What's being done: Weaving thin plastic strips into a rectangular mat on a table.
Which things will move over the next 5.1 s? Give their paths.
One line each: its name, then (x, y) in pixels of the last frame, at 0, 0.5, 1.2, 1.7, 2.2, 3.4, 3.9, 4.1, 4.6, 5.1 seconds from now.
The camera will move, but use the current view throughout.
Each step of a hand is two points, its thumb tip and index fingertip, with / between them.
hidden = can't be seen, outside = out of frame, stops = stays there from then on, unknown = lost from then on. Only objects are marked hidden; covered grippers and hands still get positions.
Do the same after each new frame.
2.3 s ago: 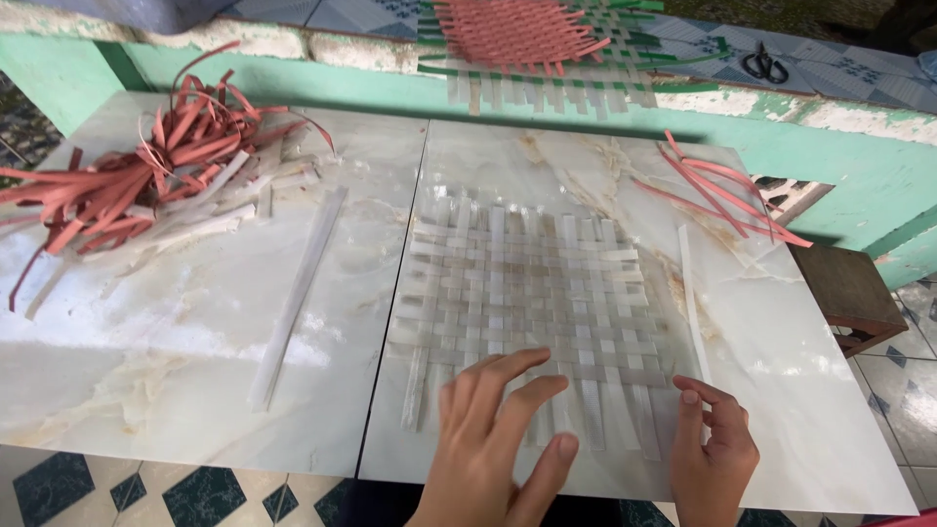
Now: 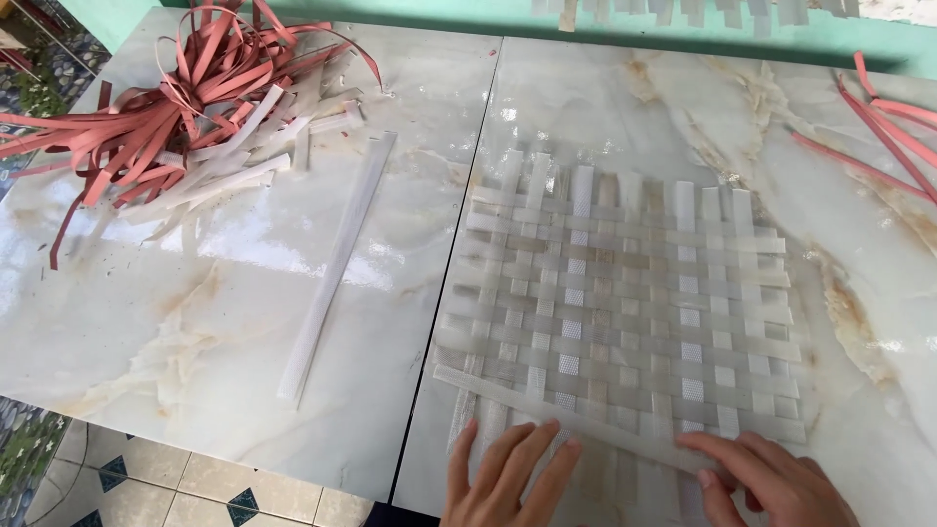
translucent white plastic strip: (586, 426) (694, 460) (830, 503) (845, 506) (818, 518) (841, 515) (856, 512) (858, 515) (859, 518) (857, 501)

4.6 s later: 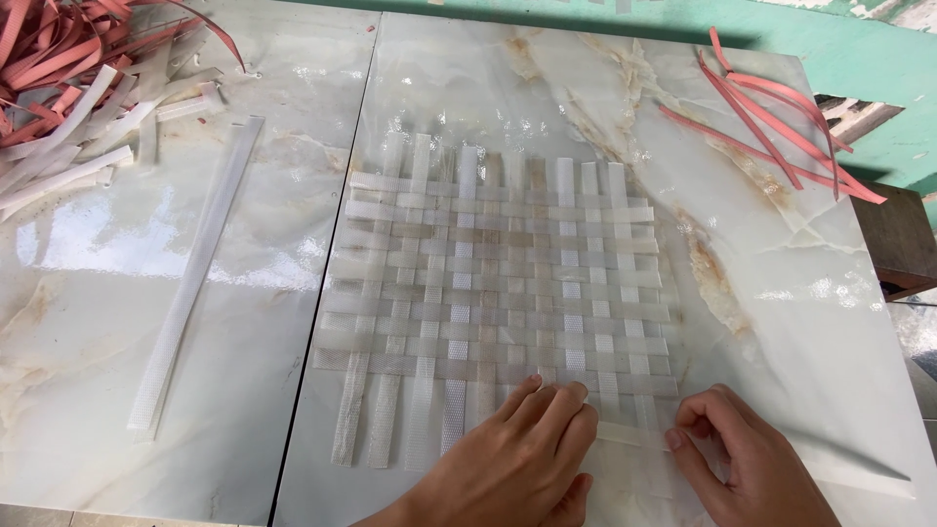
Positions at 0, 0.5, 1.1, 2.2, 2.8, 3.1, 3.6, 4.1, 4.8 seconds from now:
translucent white plastic strip: (717, 454) (715, 438) (683, 433) (670, 423) (662, 420) (656, 424) (666, 425) stops
left hand: (581, 469)/(579, 427) (565, 499)/(590, 400) (523, 474)/(551, 384) (524, 474)/(526, 395) (478, 412)/(526, 372) (480, 410)/(525, 370) (484, 419)/(525, 368) (483, 418)/(525, 369) (489, 401)/(524, 375)
right hand: (673, 440)/(686, 444) (672, 447)/(672, 427) (700, 441)/(699, 424) (697, 438)/(693, 414) (686, 432)/(685, 422) (679, 436)/(676, 431) (689, 434)/(692, 424) (689, 446)/(704, 453) (690, 446)/(700, 453)

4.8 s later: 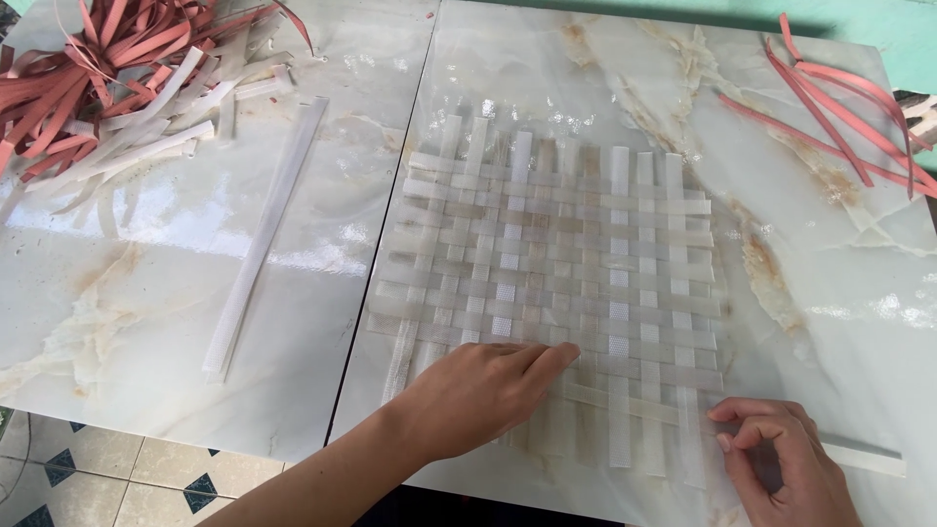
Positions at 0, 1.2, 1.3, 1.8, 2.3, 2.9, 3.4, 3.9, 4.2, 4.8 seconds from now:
translucent white plastic strip: (706, 423) (700, 417) (701, 418) (695, 416) (701, 417) (695, 418) (690, 415) (686, 416) (676, 412) (676, 415)
left hand: (529, 380)/(566, 357) (496, 455)/(533, 346) (496, 455)/(532, 350) (503, 434)/(515, 355) (498, 410)/(505, 362) (485, 434)/(505, 363) (472, 392)/(503, 361) (479, 378)/(489, 369) (482, 392)/(489, 362) (462, 378)/(511, 345)
right hand: (732, 447)/(743, 454) (732, 442)/(735, 410) (735, 435)/(737, 415) (727, 432)/(738, 416) (764, 422)/(766, 415) (742, 432)/(743, 413) (748, 426)/(743, 412) (736, 427)/(746, 414) (739, 425)/(745, 424) (732, 428)/(746, 422)

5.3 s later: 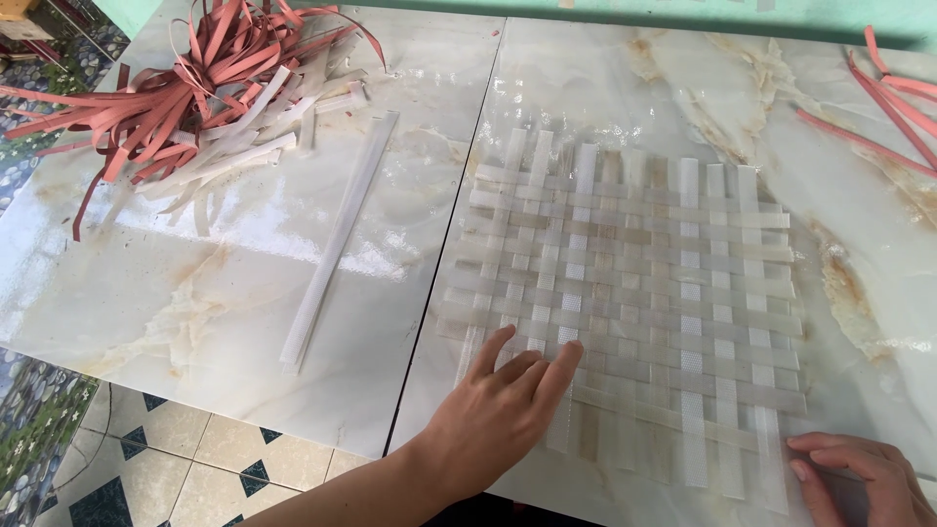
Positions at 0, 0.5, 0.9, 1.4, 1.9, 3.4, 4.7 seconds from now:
translucent white plastic strip: (739, 436) (744, 444) (733, 446) (728, 442) (724, 444) (687, 436) (654, 428)
left hand: (530, 387)/(573, 348) (549, 387)/(585, 365) (554, 391)/(575, 386) (556, 390)/(571, 392) (540, 391)/(571, 393) (487, 441)/(517, 353) (484, 438)/(519, 370)
right hand: (804, 456)/(819, 452) (802, 457)/(815, 456) (801, 460)/(818, 457) (798, 462)/(822, 452) (793, 464)/(825, 455) (826, 469)/(837, 457) (789, 470)/(796, 450)

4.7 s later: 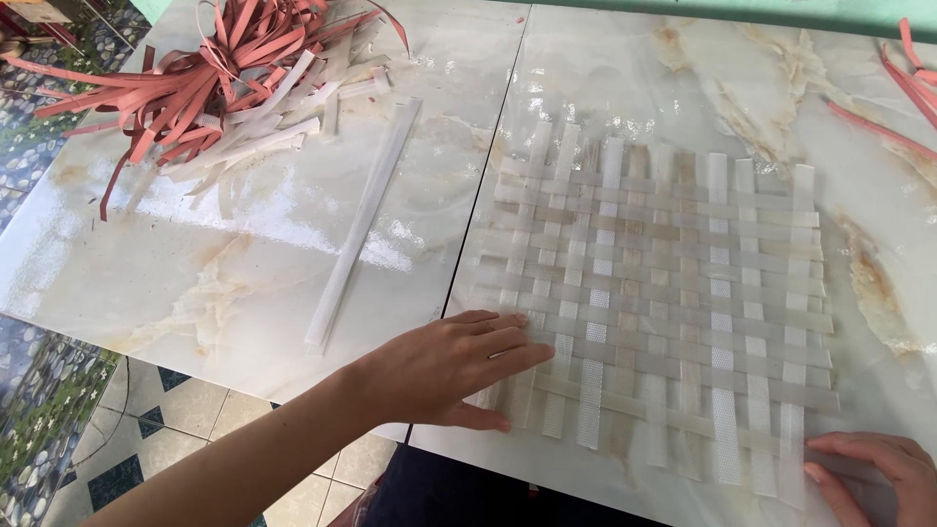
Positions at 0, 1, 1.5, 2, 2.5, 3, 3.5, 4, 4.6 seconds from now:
translucent white plastic strip: (681, 419) (664, 416) (650, 409) (642, 403) (634, 398) stops
left hand: (510, 423)/(547, 358) (494, 392)/(533, 351) (492, 390)/(534, 347) (501, 395)/(534, 348) (497, 403)/(538, 355) stops
right hand: (811, 466)/(819, 446) (820, 470)/(817, 447) (812, 470)/(816, 443) (808, 349)/(858, 309) (778, 357)/(828, 299) (790, 373)/(803, 302) (787, 387)/(795, 295) (791, 374)/(815, 290) (791, 372)/(819, 282)

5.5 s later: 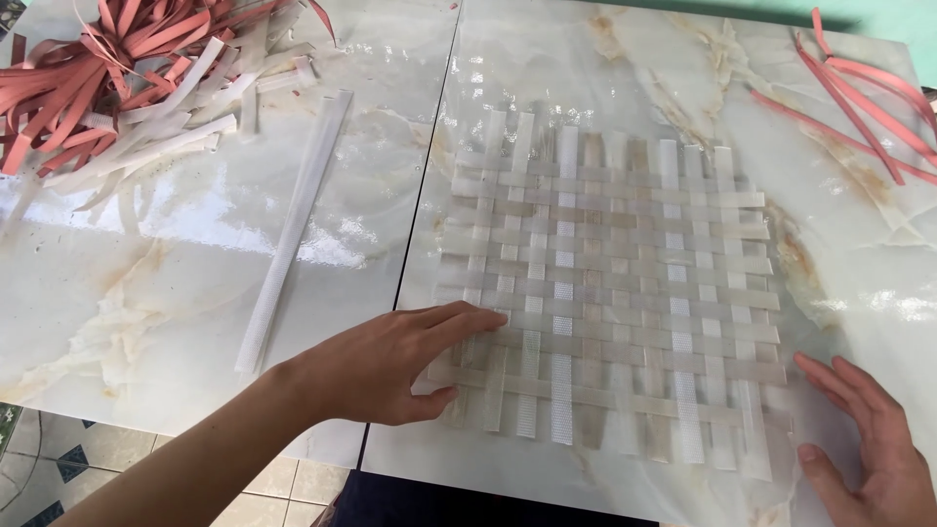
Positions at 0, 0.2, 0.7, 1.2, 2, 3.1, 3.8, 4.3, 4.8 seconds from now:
translucent white plastic strip: (603, 398) (603, 398) (603, 394) (602, 391) (608, 376) (595, 368) stops
translucent white plastic strip: (294, 230) (294, 230) (294, 230) (294, 230) (294, 230) (294, 230) (303, 210) (275, 330) hidden
left hand: (452, 393)/(500, 322) (470, 390)/(499, 301) (480, 382)/(498, 330) (470, 369)/(497, 331) (516, 369)/(527, 328) (531, 368)/(562, 324) (264, 305)/(237, 257) (271, 324)/(280, 332) outside
right hand: (804, 443)/(833, 361) (796, 447)/(825, 364) (790, 435)/(821, 362) (779, 425)/(818, 355) (759, 416)/(793, 339) (639, 385)/(635, 326) (622, 432)/(624, 376) outside/(633, 496) (794, 502)/(784, 506)

